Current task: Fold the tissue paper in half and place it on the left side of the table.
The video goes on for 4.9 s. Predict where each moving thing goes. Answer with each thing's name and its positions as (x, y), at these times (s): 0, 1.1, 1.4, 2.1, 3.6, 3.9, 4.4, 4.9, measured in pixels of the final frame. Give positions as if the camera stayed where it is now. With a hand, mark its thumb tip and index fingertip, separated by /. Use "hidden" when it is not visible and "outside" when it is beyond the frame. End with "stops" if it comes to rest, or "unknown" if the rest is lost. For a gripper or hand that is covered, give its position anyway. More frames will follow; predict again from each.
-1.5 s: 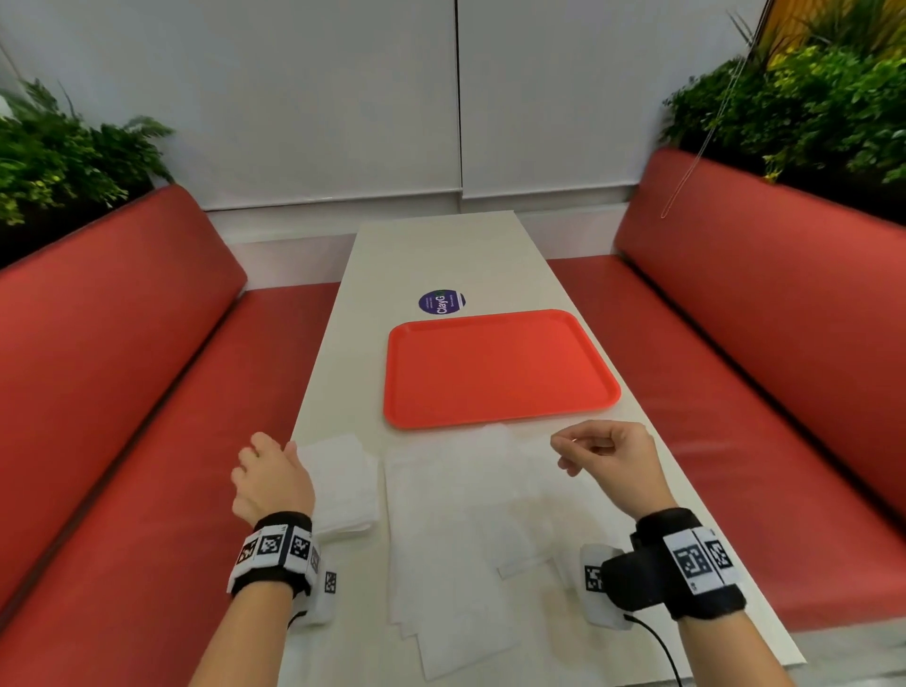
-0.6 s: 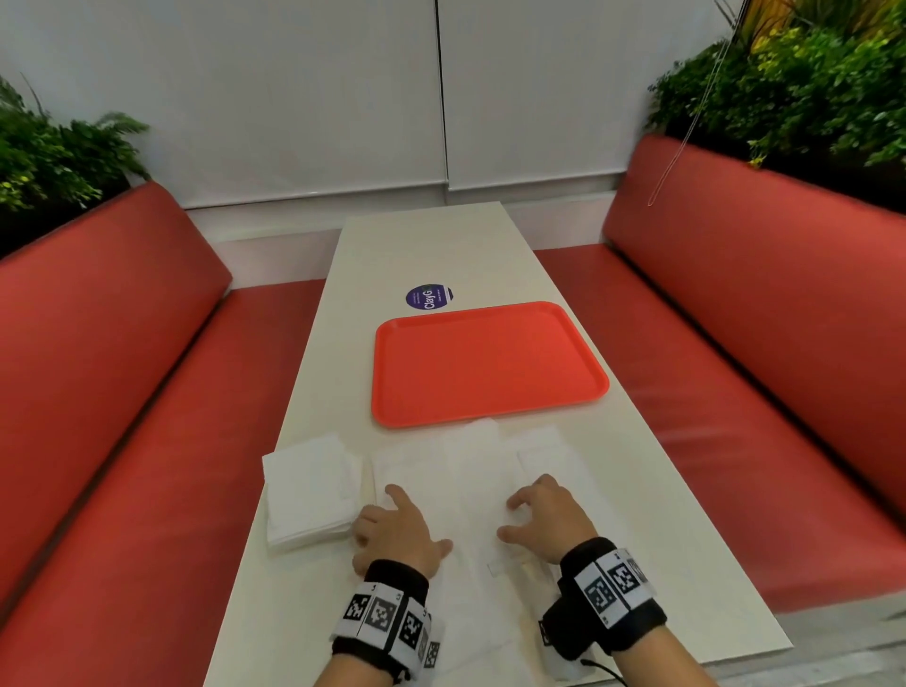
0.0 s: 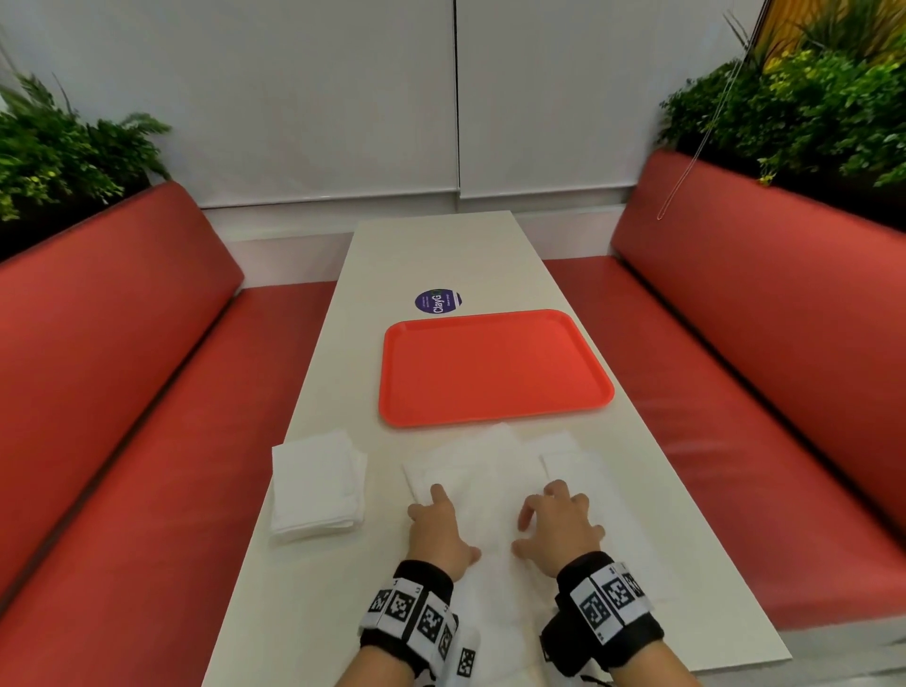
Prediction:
white tissue paper: (484, 531) (525, 468) (517, 506) (458, 532) (304, 594) stops
white tissue paper: hidden hidden hidden hidden (489, 531) (489, 531) (489, 531) (478, 506)
left hand: (480, 548)/(442, 493) (513, 443)/(524, 448) (493, 456)/(497, 447) (427, 488)/(395, 522) (287, 581)/(258, 561) (425, 534)/(428, 530) (492, 535)/(462, 495) (496, 518)/(482, 531)
right hand: (515, 542)/(519, 525) (552, 451)/(572, 399) (526, 462)/(520, 476) (492, 471)/(496, 482) (506, 484)/(503, 480) (577, 481)/(573, 472) (512, 521)/(518, 504) (484, 505)/(477, 512)

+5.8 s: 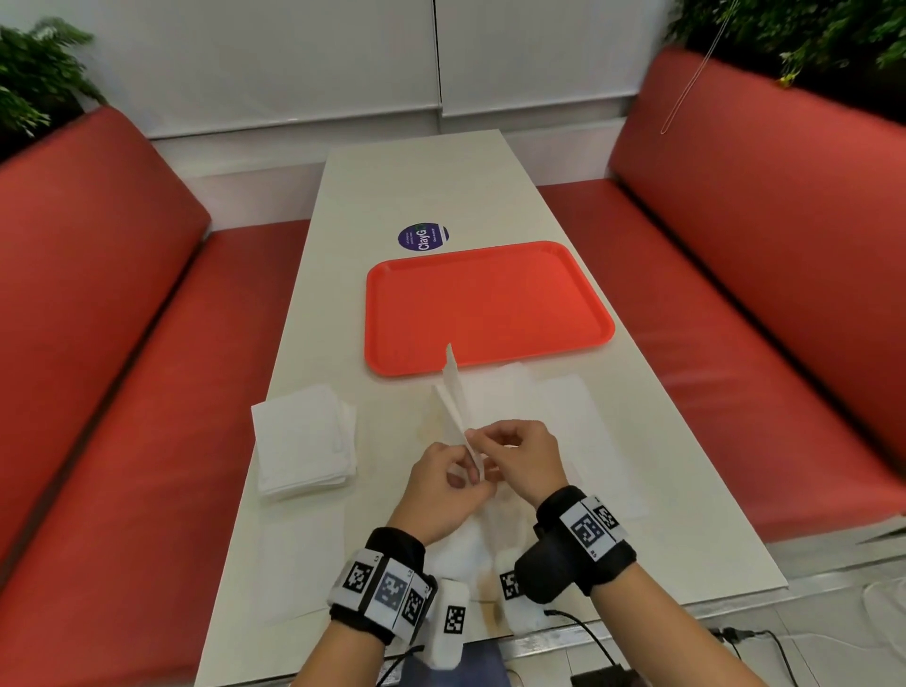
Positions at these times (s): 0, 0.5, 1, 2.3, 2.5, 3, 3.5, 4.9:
white tissue paper: (464, 432) (454, 450) (469, 410) (319, 613) (240, 633) (215, 591) (233, 563) (233, 563)
white tissue paper: hidden hidden hidden (491, 466) (491, 466) (491, 466) (491, 466) (472, 482)
left hand: (494, 479)/(475, 479) (437, 419)/(437, 449) (423, 385)/(444, 387) (329, 549)/(306, 529) (265, 587)/(223, 583) (262, 567)/(259, 560) (356, 527)/(356, 512) (435, 446)/(442, 460)
right hand: (468, 432)/(473, 442) (511, 434)/(525, 417) (492, 403)/(478, 412) (357, 519)/(357, 516) (333, 580)/(341, 527) (326, 549)/(320, 539) (419, 493)/(423, 476) (495, 434)/(487, 437)

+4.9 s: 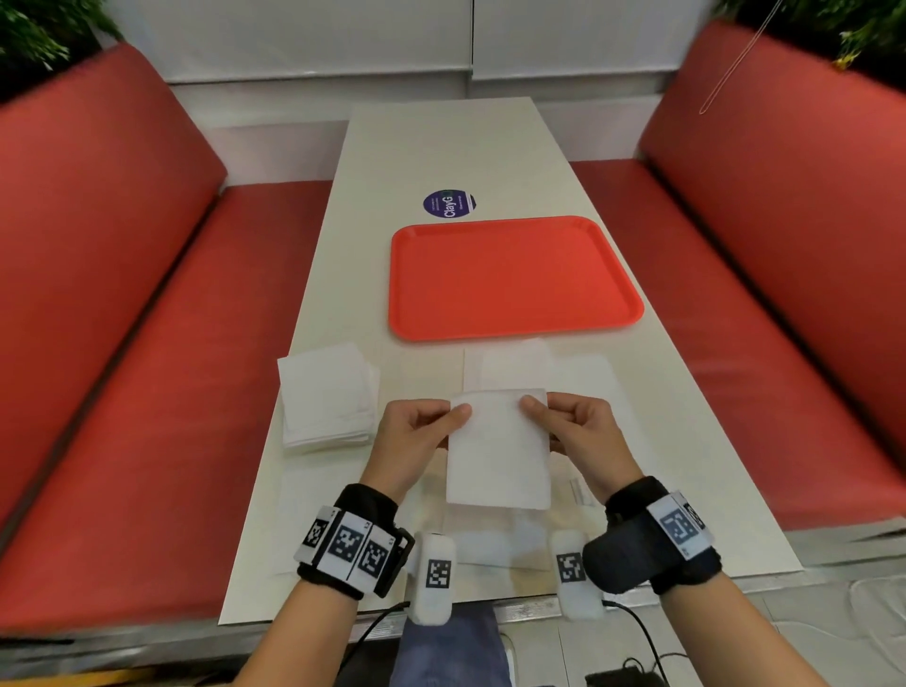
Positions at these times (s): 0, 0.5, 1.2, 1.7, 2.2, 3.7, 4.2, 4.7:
white tissue paper: (498, 448) (484, 424) (459, 451) (362, 515) (306, 520) (299, 486) stops
white tissue paper: hidden hidden hidden (492, 413) (492, 413) (501, 396) (490, 406) (460, 408)
left hand: (465, 409)/(471, 423) (442, 408)/(450, 395) (435, 421)/(410, 434) (350, 478)/(317, 467) (303, 513)/(301, 478) (487, 430)/(471, 404) (470, 373)/(474, 376) (415, 375)/(432, 387)
right hand: (526, 402)/(516, 405) (514, 407)/(505, 385) (520, 402)/(516, 408) (406, 464)/(405, 460) (361, 479)/(346, 479) (531, 399)/(541, 408) (525, 381)/(530, 379) (516, 389)/(508, 394)

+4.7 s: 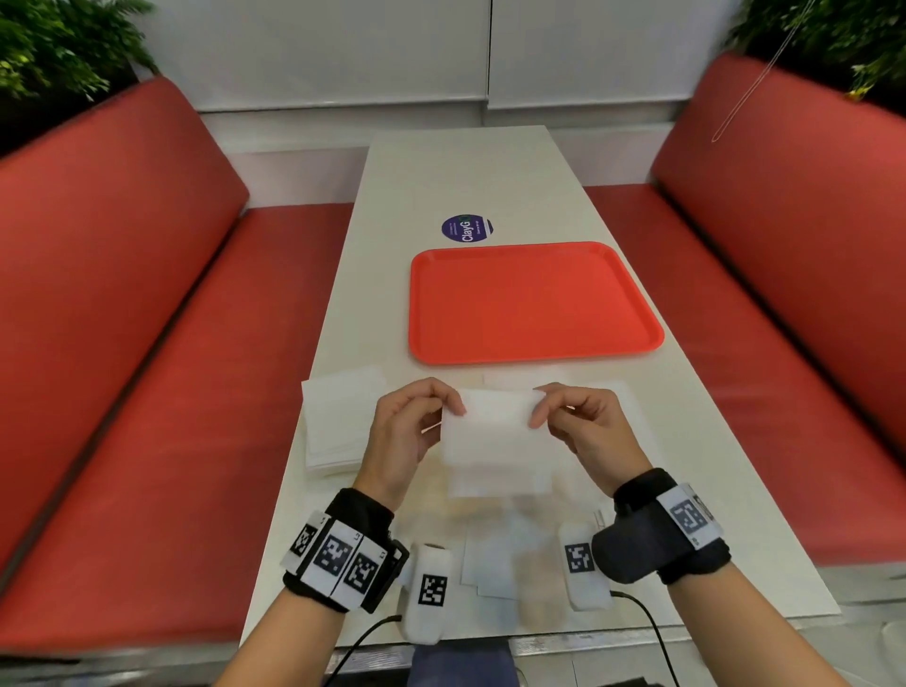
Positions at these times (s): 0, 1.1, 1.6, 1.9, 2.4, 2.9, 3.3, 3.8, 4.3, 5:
white tissue paper: (497, 442) (393, 506) (421, 553) (353, 575) (320, 552) (351, 527) (351, 527) (351, 527) (351, 527) hidden
white tissue paper: hidden hidden hidden (523, 440) (523, 440) (523, 440) (523, 440) (522, 441) (530, 456) (404, 465)
left hand: (442, 403)/(458, 415) (381, 458)/(344, 434) (423, 469)/(412, 444) (339, 476)/(339, 484) (312, 541)/(309, 528) (397, 496)/(397, 489) (511, 466)/(493, 433) (507, 450)/(485, 426) (508, 423)/(514, 423) (348, 424)/(360, 431)
right hand: (541, 418)/(534, 424) (450, 449)/(473, 444) (423, 456)/(424, 456) (402, 484)/(400, 479) (373, 527)/(375, 516) (431, 502)/(434, 477) (529, 450)/(554, 420) (523, 449)/(544, 421) (550, 440)/(554, 434) (474, 419)/(459, 430)

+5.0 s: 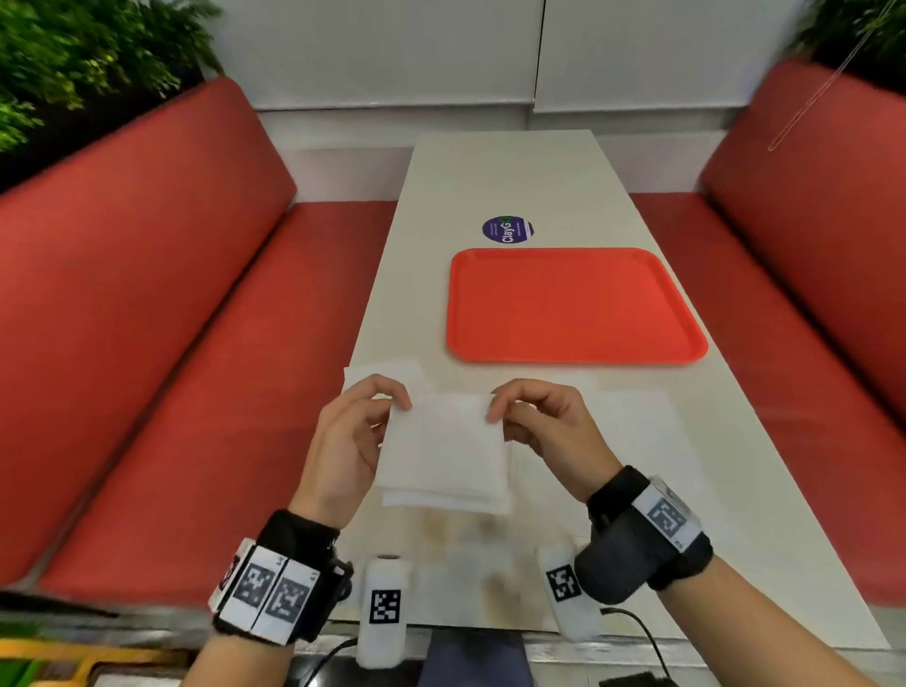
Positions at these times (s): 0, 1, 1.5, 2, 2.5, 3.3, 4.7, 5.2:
white tissue paper: (444, 450) (341, 521) (368, 533) (378, 521) (367, 515) (367, 515) (367, 515) hidden
white tissue paper: hidden (552, 493) (552, 493) (552, 493) (552, 493) (580, 495) (499, 491) (427, 510)
left hand: (391, 409)/(402, 416) (326, 480)/(301, 462) (348, 519)/(331, 516) (356, 517)/(351, 516) (529, 511)/(527, 493) (521, 446)/(525, 460) (468, 453)/(432, 469) (410, 512)/(400, 470)
right hand: (511, 414)/(497, 423) (379, 476)/(390, 463) (394, 510)/(403, 490) (396, 511)/(399, 478) (589, 490)/(592, 468) (606, 471)/(623, 418) (526, 437)/(547, 446) (446, 493)/(449, 477)

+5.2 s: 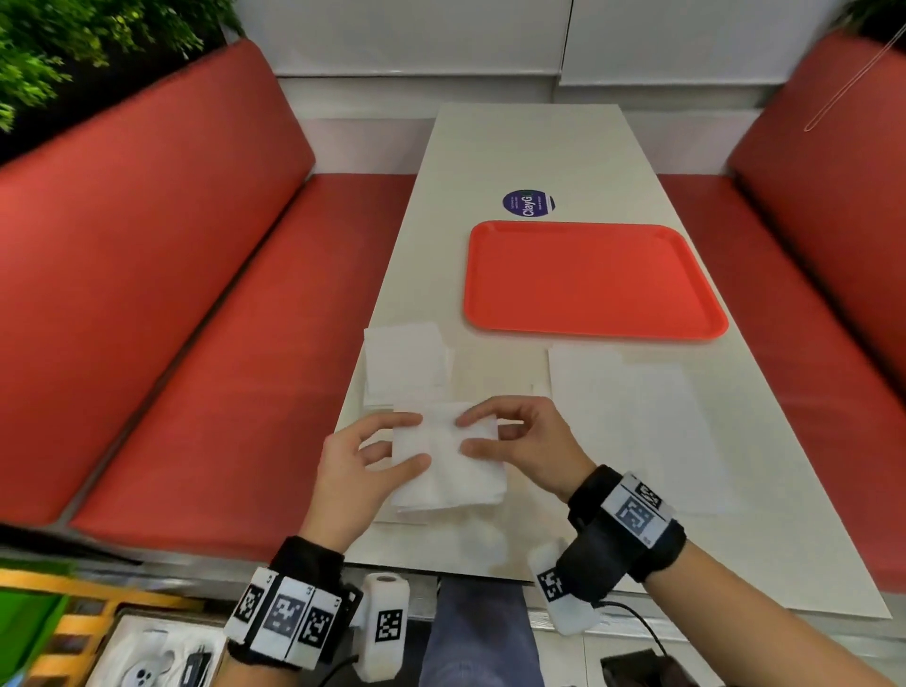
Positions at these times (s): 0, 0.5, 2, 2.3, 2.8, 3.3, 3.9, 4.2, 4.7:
white tissue paper: (447, 456) (388, 480) (394, 466) (394, 466) hidden hidden hidden hidden hidden
white tissue paper: (592, 404) (592, 404) (612, 402) (625, 398) (592, 344) (592, 353) (576, 362) (479, 362) (394, 457)
left hand: (428, 462)/(420, 422) (380, 495)/(373, 441) (606, 383)/(561, 367) (615, 358)/(571, 325) (552, 327)/(544, 320) (508, 326)/(530, 337) (546, 337)/(513, 328) (437, 341)/(423, 336) (377, 461)/(384, 428)
right hand: (464, 446)/(467, 431) (406, 487)/(404, 444) (611, 437)/(621, 415) (641, 380)/(645, 380) (601, 331)/(588, 320) (602, 337)/(606, 335) (549, 330)/(550, 330) (518, 364)/(538, 344) (413, 470)/(413, 445)

